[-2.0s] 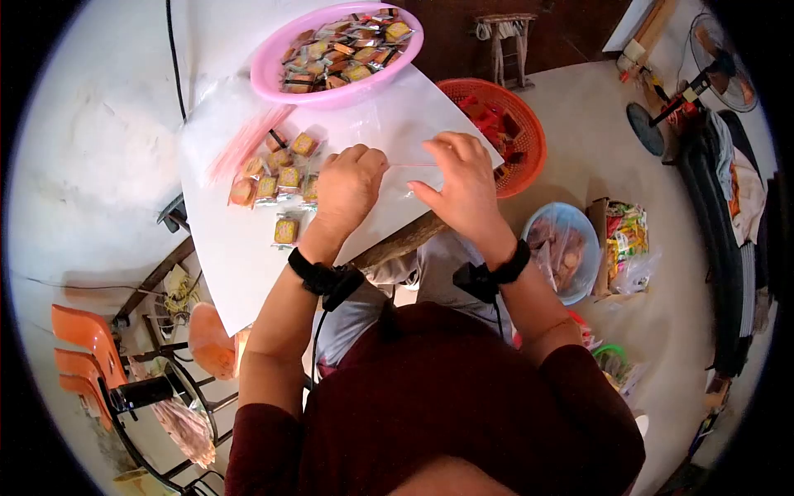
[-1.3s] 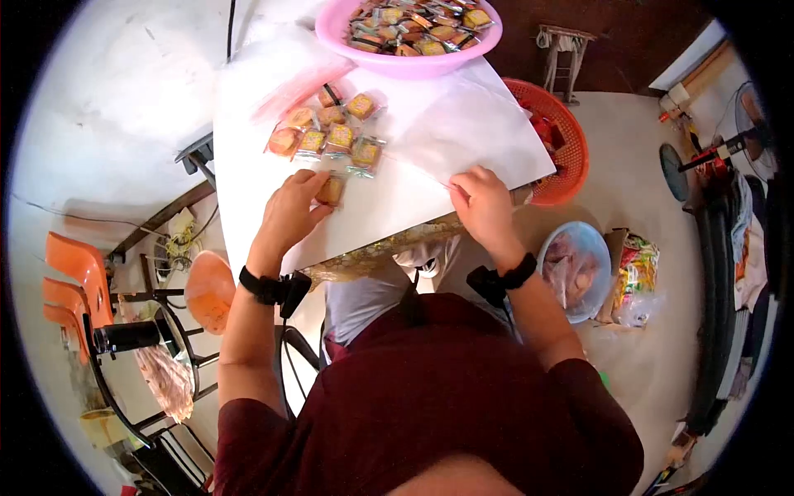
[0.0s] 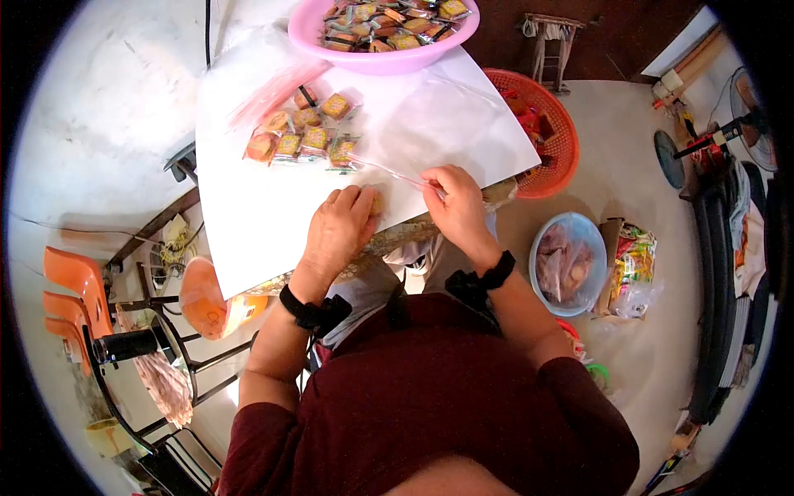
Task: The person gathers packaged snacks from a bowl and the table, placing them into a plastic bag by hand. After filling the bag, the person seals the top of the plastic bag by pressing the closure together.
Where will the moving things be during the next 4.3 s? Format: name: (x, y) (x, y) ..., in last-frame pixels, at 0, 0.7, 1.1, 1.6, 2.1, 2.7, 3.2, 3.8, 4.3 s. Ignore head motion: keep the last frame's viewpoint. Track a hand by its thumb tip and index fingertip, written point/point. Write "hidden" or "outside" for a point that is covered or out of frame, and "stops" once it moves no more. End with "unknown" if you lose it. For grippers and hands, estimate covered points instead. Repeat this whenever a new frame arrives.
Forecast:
wrapped square yellow cake: (373, 203) (393, 193) (398, 168) (404, 142) (409, 120) stops
wrapped square yellow cake: (315, 139) (315, 139) (315, 139) (315, 139) (317, 145) (389, 138) (449, 136) stops
wrapped square yellow cake: hidden hidden hidden hidden hidden (309, 146) (320, 158) (334, 176) hidden
left hand: (370, 218)/(371, 188) (379, 214)/(386, 191) (391, 184)/(394, 171) (388, 153)/(395, 136) (308, 161)/(311, 134) (406, 187)/(401, 172) (335, 156)/(341, 139) (327, 195)/(329, 172) (415, 181)/(410, 181)

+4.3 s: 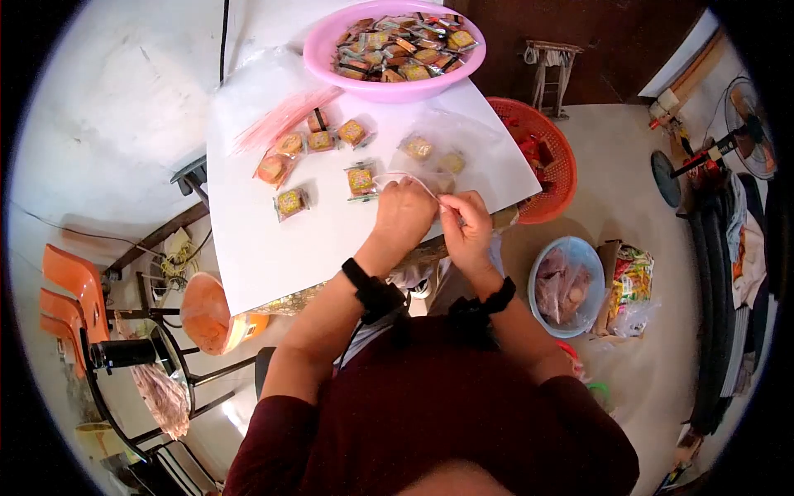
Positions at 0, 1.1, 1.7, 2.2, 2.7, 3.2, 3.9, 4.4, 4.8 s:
wrapped square yellow cake: (360, 181) (411, 210) (440, 188) (440, 188) (440, 188) (440, 188) (440, 188) hidden hidden
wrapped square yellow cake: (290, 202) (290, 202) (290, 202) (329, 210) hidden hidden hidden hidden hidden
wrapped round orange cake: (272, 169) (272, 169) (272, 169) (272, 169) (272, 169) (322, 184) (405, 211) (450, 185) (452, 138)
left hand: (424, 207)/(419, 207) (407, 216)/(407, 200) (348, 204)/(346, 191) (329, 223)/(326, 201) (436, 200)/(442, 182) (295, 180)/(277, 169) (402, 205)/(399, 197) (434, 182)/(441, 182) (426, 203)/(435, 198)
right hand: (443, 208)/(441, 198) (439, 205)/(441, 200) (431, 217)/(433, 215) (432, 217)/(433, 215) (437, 218)/(438, 214) (433, 217)/(435, 213) (437, 214)/(437, 208) (448, 219)/(449, 211) (453, 219)/(453, 210)

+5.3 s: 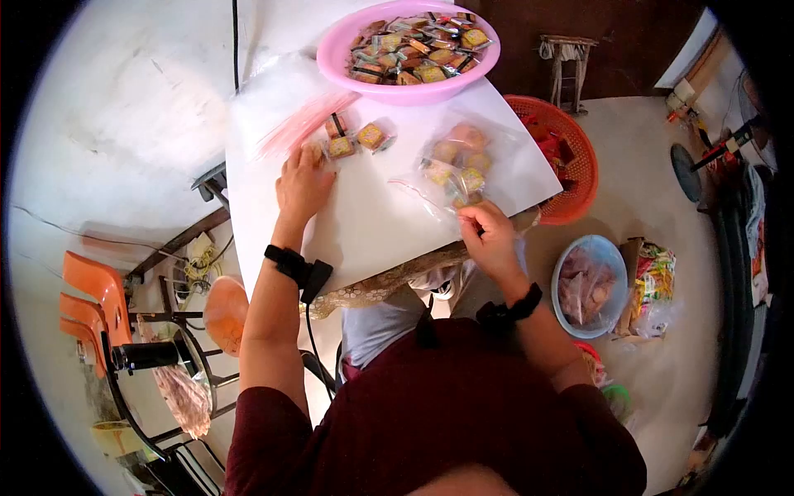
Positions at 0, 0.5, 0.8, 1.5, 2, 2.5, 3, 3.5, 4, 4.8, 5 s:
clear zip-top plastic bag: (457, 161) (452, 160) (458, 161) (472, 153) (463, 155) (454, 159) (455, 158) (469, 153) (462, 161) (467, 155) (464, 155)
wrapped round golden cake: (315, 162) (321, 172) (365, 201) (483, 162) (482, 141) stops
wrapped square yellow cake: (340, 146) (340, 146) (340, 146) (340, 146) (340, 146) (367, 173) (407, 213) hidden hidden hidden hidden
wrapped square yellow cake: (370, 136) (370, 136) (370, 136) (370, 136) (370, 136) (370, 136) (370, 136) (370, 136) (383, 146) hidden hidden
left hand: (324, 172)/(308, 149) (319, 185)/(308, 183) (365, 217)/(354, 206) (456, 204)/(456, 189) (437, 193)/(434, 192) (349, 157)/(345, 149) (400, 224)/(400, 204) (462, 189)/(464, 184) (383, 156)/(380, 136) (450, 184)/(442, 177) (429, 181)/(424, 182)

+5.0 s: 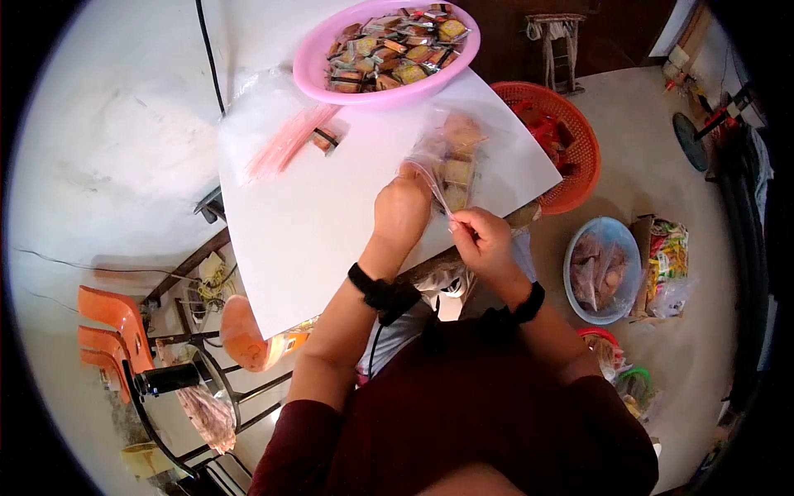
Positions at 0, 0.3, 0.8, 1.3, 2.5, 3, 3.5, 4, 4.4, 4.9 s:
clear zip-top plastic bag: (449, 159) (446, 157) (447, 154) (456, 151) (465, 154) (459, 167) (459, 165) (395, 231) (380, 236) (368, 228)
wrapped cake with black stripe: (324, 140) (323, 136) (372, 166) (426, 201) hidden hidden hidden hidden hidden hidden
left hand: (420, 187)/(414, 188) (360, 158)/(355, 136) (334, 167)/(327, 151) (429, 205)/(429, 180) (448, 191)/(448, 193) (403, 211)/(419, 197) (391, 180)/(390, 176) (303, 176)/(300, 174) (289, 208)/(284, 205) (286, 204)/(283, 204)
right hand: (453, 224)/(454, 218) (452, 214)/(453, 210) (453, 214)/(454, 211) (456, 209)/(457, 204) (478, 222)/(484, 212) (475, 251)/(484, 243) (519, 209)/(521, 205) (481, 166)/(491, 158) (466, 182)/(480, 179) (439, 155)/(439, 148)

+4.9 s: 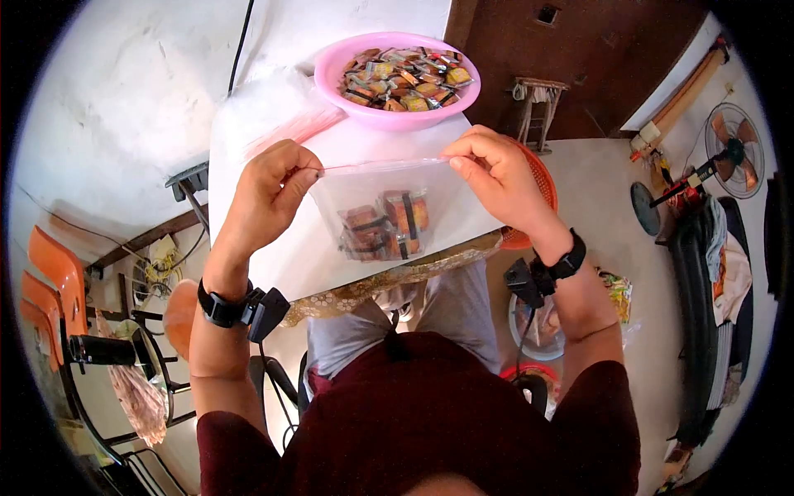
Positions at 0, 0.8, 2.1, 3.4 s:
clear zip-top plastic bag: (383, 210) (376, 220) (370, 214) (590, 261)
left hand: (316, 173)/(311, 172) (413, 181)/(405, 154) (302, 168)/(299, 176) (407, 236)/(408, 209)
right hand: (452, 164)/(451, 159) (424, 159)/(418, 167) (451, 171)/(446, 182) (617, 246)/(620, 252)

